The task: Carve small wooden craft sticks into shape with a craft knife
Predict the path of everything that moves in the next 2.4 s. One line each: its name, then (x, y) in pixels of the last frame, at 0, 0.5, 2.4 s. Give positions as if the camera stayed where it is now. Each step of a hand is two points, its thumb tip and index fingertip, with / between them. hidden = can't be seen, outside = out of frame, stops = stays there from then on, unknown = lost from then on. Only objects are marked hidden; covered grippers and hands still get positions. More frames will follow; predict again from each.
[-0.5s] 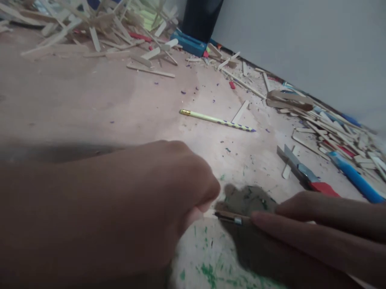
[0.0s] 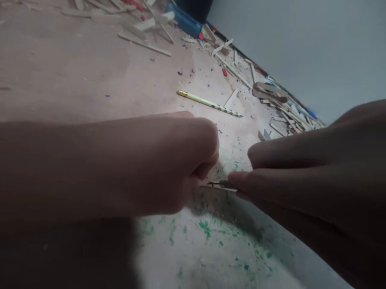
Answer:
craft knife with pale wooden handle: hidden (209, 187) (224, 184)
left hand: (183, 177)/(183, 190) (175, 182)/(180, 194) (178, 184)/(182, 191)

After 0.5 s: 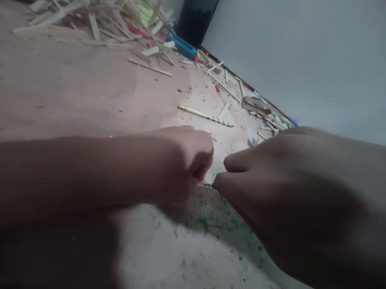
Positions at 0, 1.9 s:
craft knife with pale wooden handle: (209, 185) (221, 183)
right hand: (246, 206)/(256, 244) (233, 176)/(228, 199)

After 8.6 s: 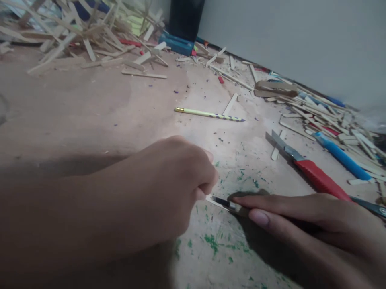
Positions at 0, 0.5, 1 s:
left hand: (189, 191)/(193, 209) (178, 195)/(183, 208) (186, 191)/(180, 210)

